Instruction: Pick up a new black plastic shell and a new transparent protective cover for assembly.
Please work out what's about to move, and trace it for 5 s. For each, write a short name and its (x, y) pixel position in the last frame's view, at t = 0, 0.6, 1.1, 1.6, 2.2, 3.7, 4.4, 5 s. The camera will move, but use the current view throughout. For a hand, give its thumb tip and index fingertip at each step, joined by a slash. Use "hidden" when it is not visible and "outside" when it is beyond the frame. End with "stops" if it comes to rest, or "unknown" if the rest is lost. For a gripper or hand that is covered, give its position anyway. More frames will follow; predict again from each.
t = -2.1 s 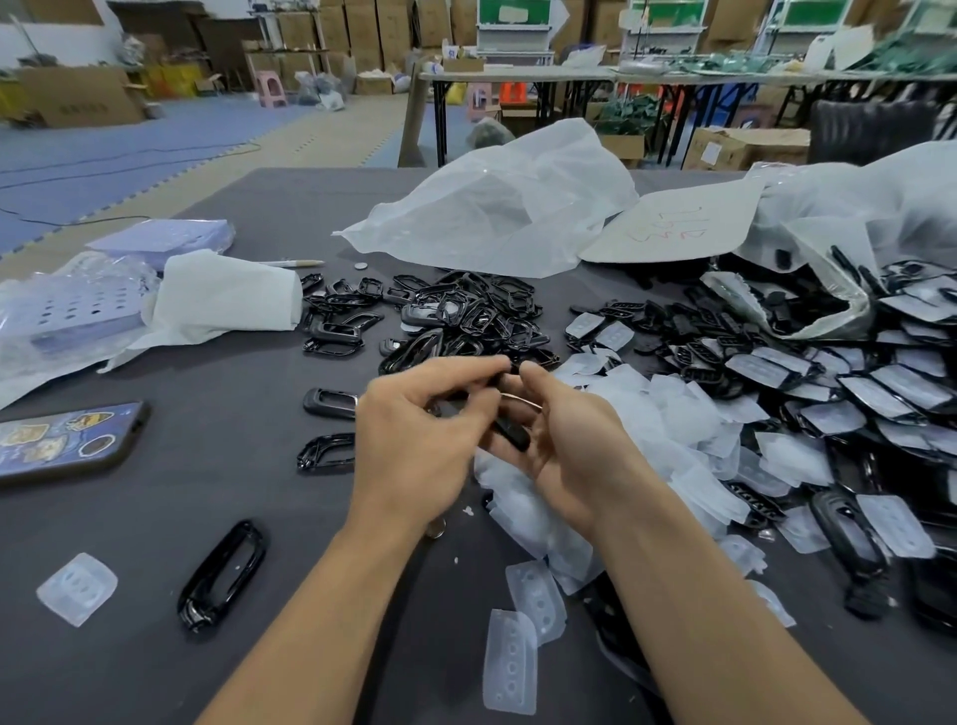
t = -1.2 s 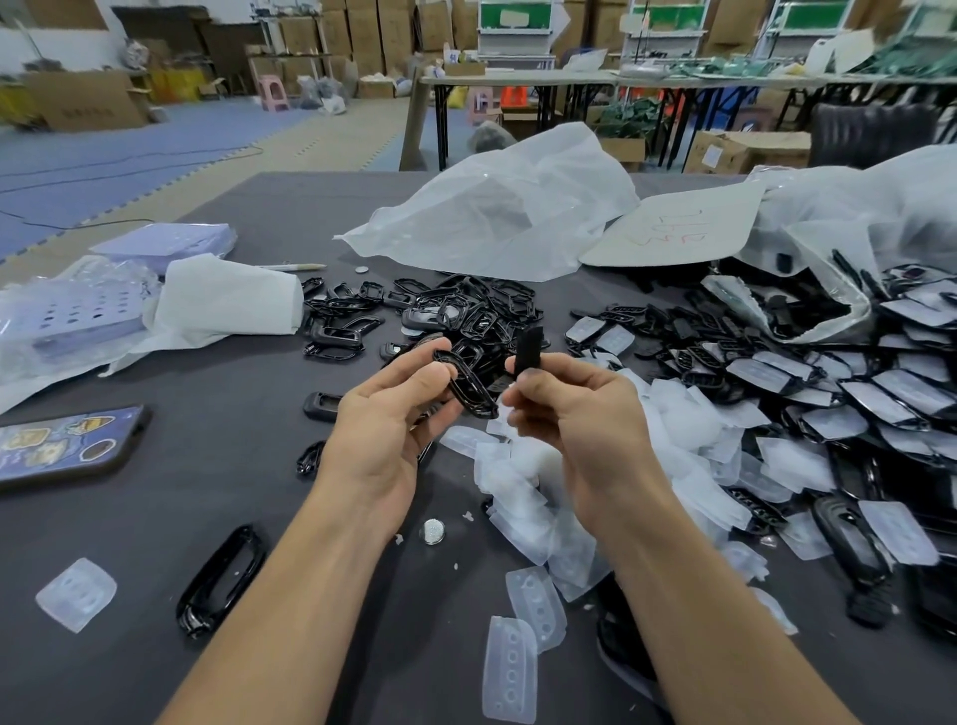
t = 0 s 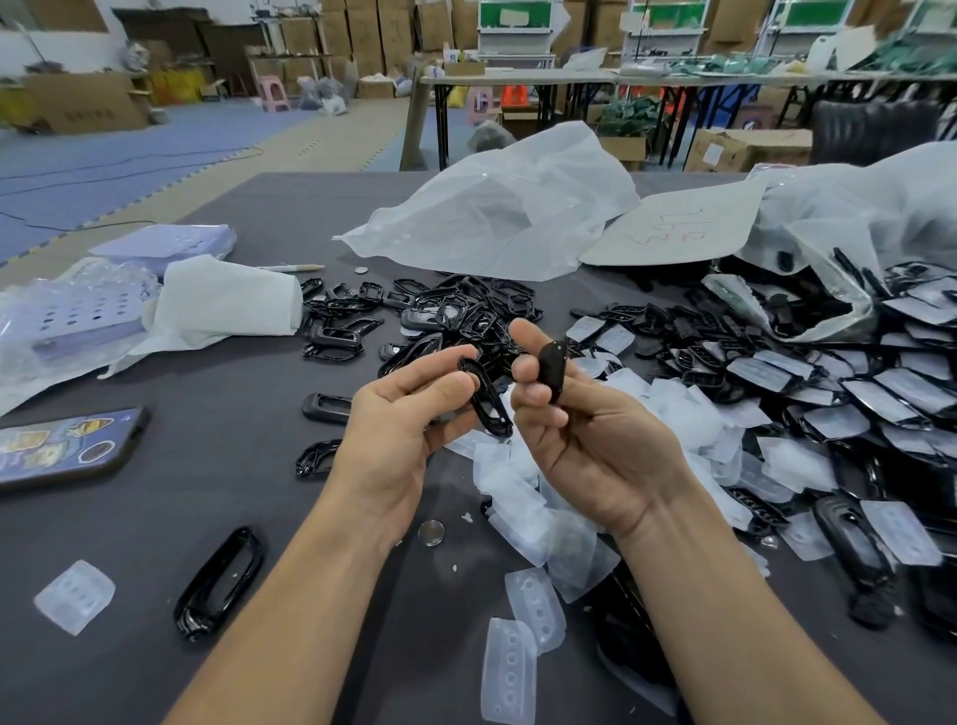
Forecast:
black plastic key shell frame: (484, 398) (508, 396) (500, 400) (486, 401) (478, 405) (482, 401) (488, 404) (503, 402)
small black plastic insert: (552, 371) (501, 371) (494, 391) (483, 385) (478, 401) (481, 398) hidden hidden
transparent protective cover: hidden hidden hidden hidden hidden (526, 383) (508, 383) (498, 385)
left hand: (472, 385)/(478, 351) (483, 393)/(489, 362) (478, 402)/(490, 374) (481, 385)/(495, 384) (465, 388)/(483, 382) (472, 388)/(491, 378) (481, 388)/(498, 391) (489, 383)/(516, 390)
right hand: (529, 382)/(505, 334) (513, 371)/(515, 352) (506, 382)/(511, 375) (489, 391)/(479, 387) (536, 394)/(522, 406) (523, 357)/(515, 359) (499, 379)/(500, 376) (492, 379)/(515, 396)

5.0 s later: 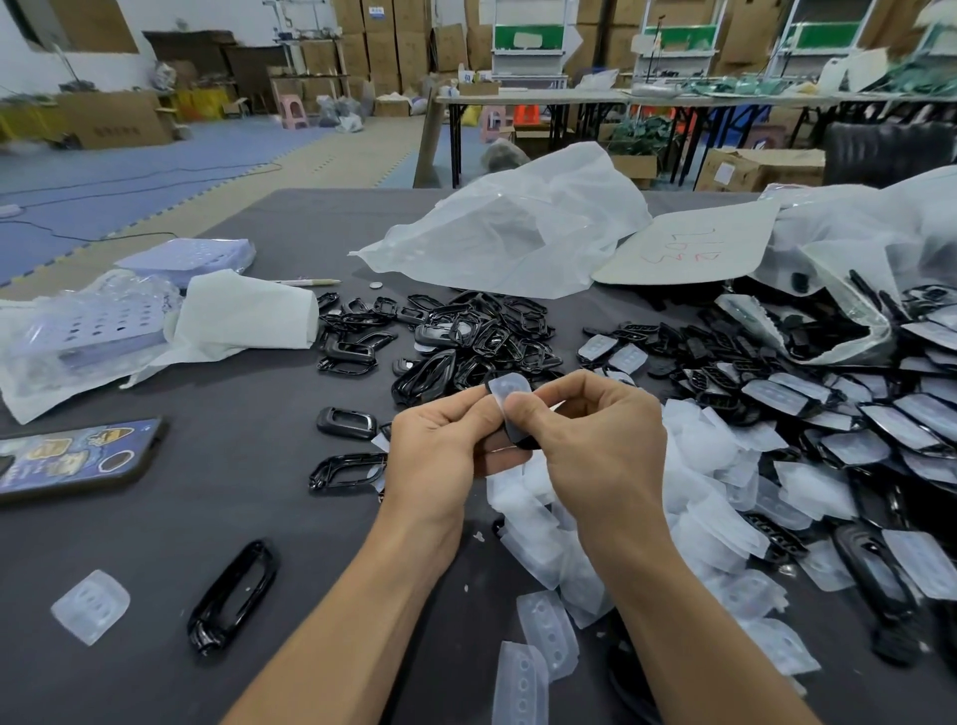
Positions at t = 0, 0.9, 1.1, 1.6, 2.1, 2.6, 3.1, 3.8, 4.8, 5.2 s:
transparent protective cover: (511, 402) (509, 403) (507, 409) (502, 416) (511, 417) (517, 420) (514, 414) (508, 417) (506, 417) (510, 425)
left hand: (503, 401)/(529, 407) (494, 397)/(512, 401) (490, 399)/(487, 388) (488, 406)/(497, 402) (484, 417)/(487, 410) (494, 430)/(503, 415) (491, 428)/(496, 417) (485, 419)/(488, 406) (478, 417)/(488, 409) (496, 407)/(510, 410)
right hand: (505, 396)/(528, 414) (512, 400)/(525, 411) (509, 409)/(522, 414) (501, 421)/(496, 411) (508, 418)/(499, 403) (519, 421)/(503, 408) (529, 422)/(515, 401) (521, 409)/(506, 402) (521, 421)/(499, 393) (528, 426)/(499, 396)

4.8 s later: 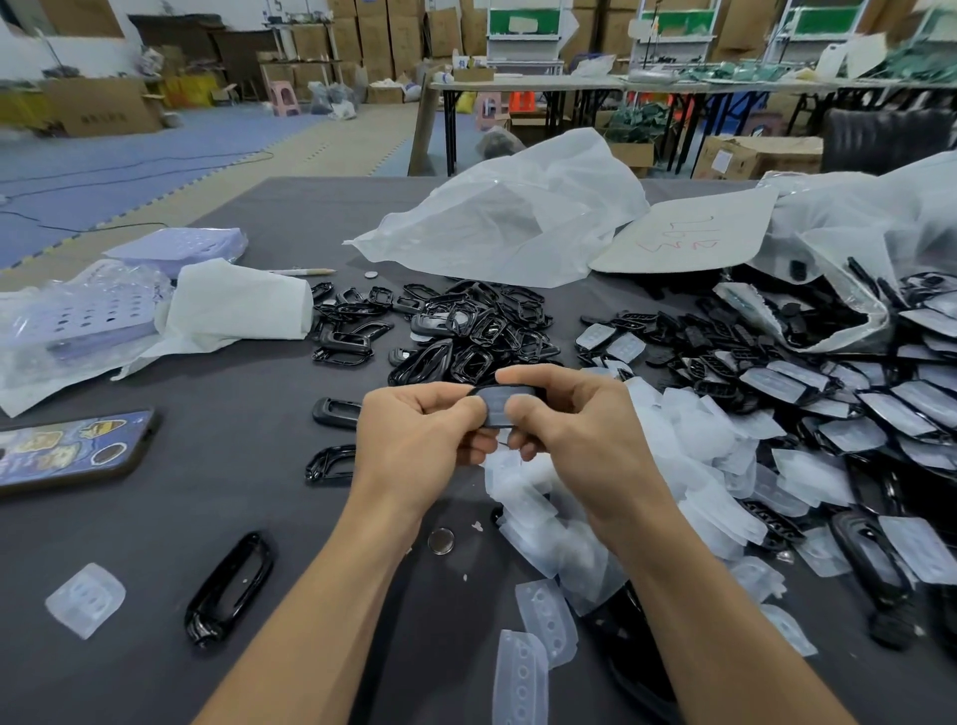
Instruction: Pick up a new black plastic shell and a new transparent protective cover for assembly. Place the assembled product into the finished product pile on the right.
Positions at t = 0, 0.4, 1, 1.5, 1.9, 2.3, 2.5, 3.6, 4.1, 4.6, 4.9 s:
left hand: (476, 407)/(485, 399) (493, 397)/(508, 400) (486, 415)/(508, 416) (485, 412)/(491, 399) (482, 403)/(500, 395) (476, 411)/(488, 399) (481, 408)/(492, 400) (477, 412)/(478, 419) (515, 421)/(505, 390) (511, 436)/(515, 420) (515, 431)/(532, 421)
right hand: (519, 411)/(496, 383) (526, 416)/(496, 386) (533, 395)/(515, 393) (533, 425)/(511, 386) (529, 428)/(507, 386) (530, 456)/(510, 411) (518, 449)/(506, 399) (554, 366)/(527, 366) (553, 440)/(534, 446) (665, 348)/(653, 342) (653, 317)/(628, 327)

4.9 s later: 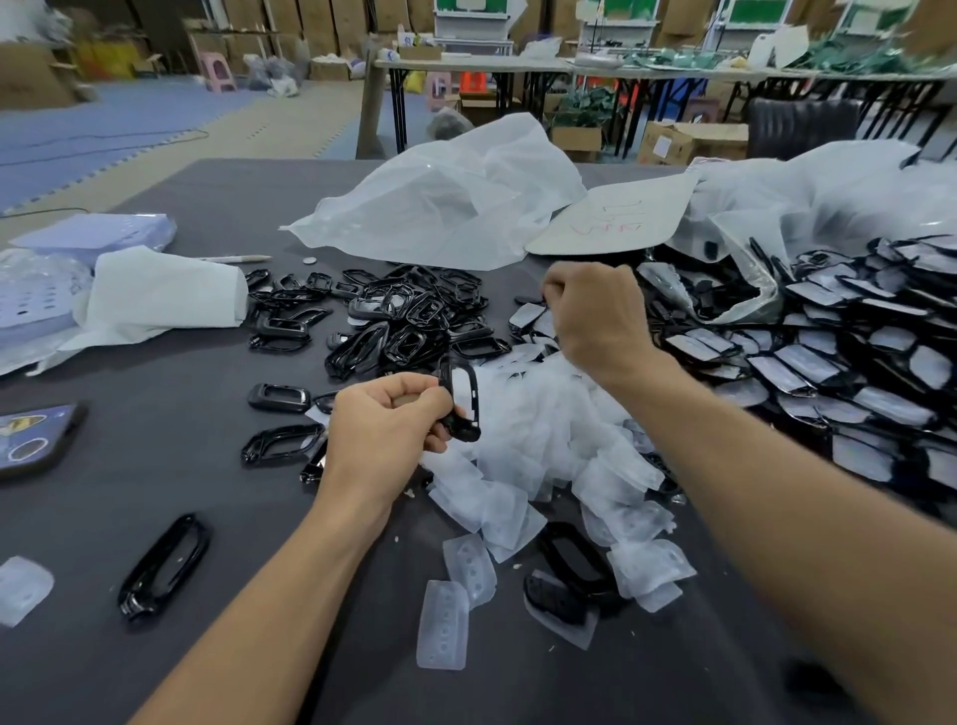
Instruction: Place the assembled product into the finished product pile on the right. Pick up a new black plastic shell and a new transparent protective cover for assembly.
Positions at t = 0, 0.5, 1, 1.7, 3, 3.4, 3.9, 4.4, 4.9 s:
black plastic key shell frame: (461, 398) (458, 398) (465, 402) (460, 396) (437, 391) (435, 396) (418, 391) (365, 374) (353, 378)
small black plastic insert: hidden (466, 387) (471, 389) (491, 374) (437, 386) (432, 388) (418, 385) (365, 372) (353, 376)
left hand: (443, 405)/(459, 395) (446, 395)/(452, 377) (450, 390)/(462, 374) (452, 398)/(449, 371) (437, 381)/(436, 360) (432, 388)/(432, 357) (418, 382)/(430, 379) (372, 386)/(366, 349) (346, 376)/(354, 356)
right hand: (574, 296)/(552, 306) (480, 376)/(474, 372) (478, 371)/(473, 366) (512, 352)/(506, 355) (454, 388)/(446, 383) (447, 393)/(449, 398) (431, 391)/(440, 379) (469, 383)/(452, 374) (426, 387)/(419, 403)

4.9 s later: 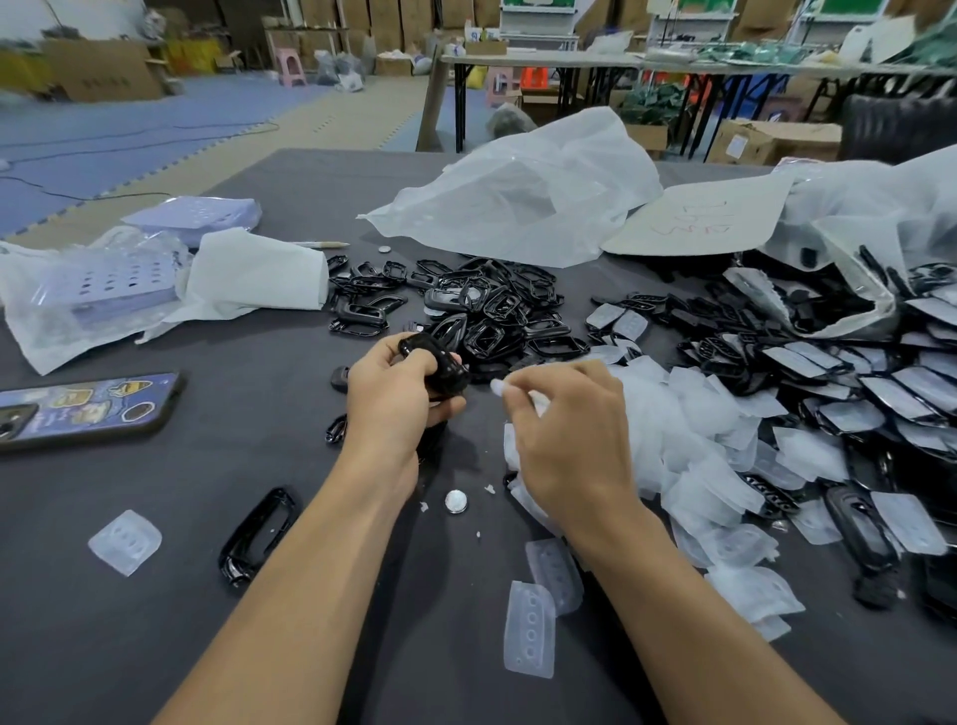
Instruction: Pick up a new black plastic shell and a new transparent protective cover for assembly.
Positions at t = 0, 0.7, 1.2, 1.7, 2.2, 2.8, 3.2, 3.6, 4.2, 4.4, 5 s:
black plastic key shell frame: (434, 366) (477, 387) (490, 395) (500, 401) (521, 413) (539, 413) (537, 410) (537, 390) (530, 394) (535, 392) (537, 397)
small black plastic insert: (434, 365) (475, 381) (489, 391) (499, 398) (520, 410) hidden hidden hidden hidden hidden hidden
transparent protective cover: (501, 389) (542, 360) (531, 362) (542, 393) (545, 400) (537, 404) (535, 403) (535, 385) (527, 391) (532, 390) (534, 396)
left hand: (426, 365)/(436, 344) (488, 400)/(486, 365) (506, 395)/(497, 376) (510, 398)/(522, 371) (464, 343)/(544, 383) (488, 342)/(567, 381) (523, 410)/(565, 378) (524, 405)/(549, 361) (518, 388)/(536, 378) (517, 401)/(544, 378) (512, 393)/(520, 385)
right hand: (508, 381)/(500, 397) (539, 381)/(554, 385) (537, 370)/(537, 393) (551, 349)/(540, 375) (542, 381)/(535, 371) (528, 384)/(546, 395) (530, 387)/(551, 399) (541, 377)/(540, 389) (531, 384)/(537, 392) (548, 387)/(545, 388) (544, 389)/(538, 386)

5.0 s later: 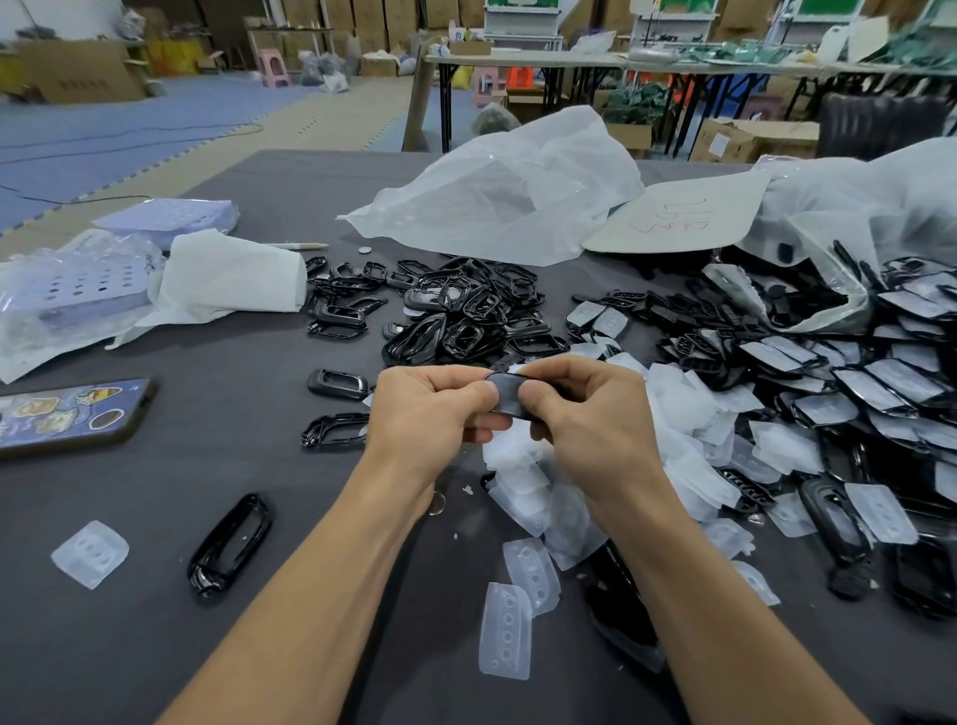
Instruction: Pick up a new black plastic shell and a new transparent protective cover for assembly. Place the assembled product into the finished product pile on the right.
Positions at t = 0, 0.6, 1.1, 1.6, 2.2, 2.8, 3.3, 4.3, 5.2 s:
black plastic key shell frame: (516, 396) (516, 401) (524, 394) (517, 395) (514, 396) (523, 388) (549, 388) hidden hidden
transparent protective cover: (513, 395) (514, 401) (521, 394) (514, 395) (514, 396) (523, 388) (545, 388) hidden hidden
black plastic key shell frame: hidden hidden hidden hidden hidden hidden hidden (430, 396) (447, 373)
left hand: (491, 392)/(499, 384) (495, 379)/(512, 374) (488, 389)/(509, 384) (485, 403)/(504, 397) (488, 376)/(510, 381) (490, 378)/(513, 398) (490, 365)/(502, 392) (430, 390)/(436, 377) (449, 382)/(426, 362)
right hand: (523, 388)/(516, 385) (525, 387)/(507, 386) (534, 381)/(524, 383) (528, 381)/(519, 382) (541, 387)/(513, 378) (556, 377)/(525, 375) (545, 416)/(539, 373) (553, 334)/(531, 335) (514, 326)/(509, 346)

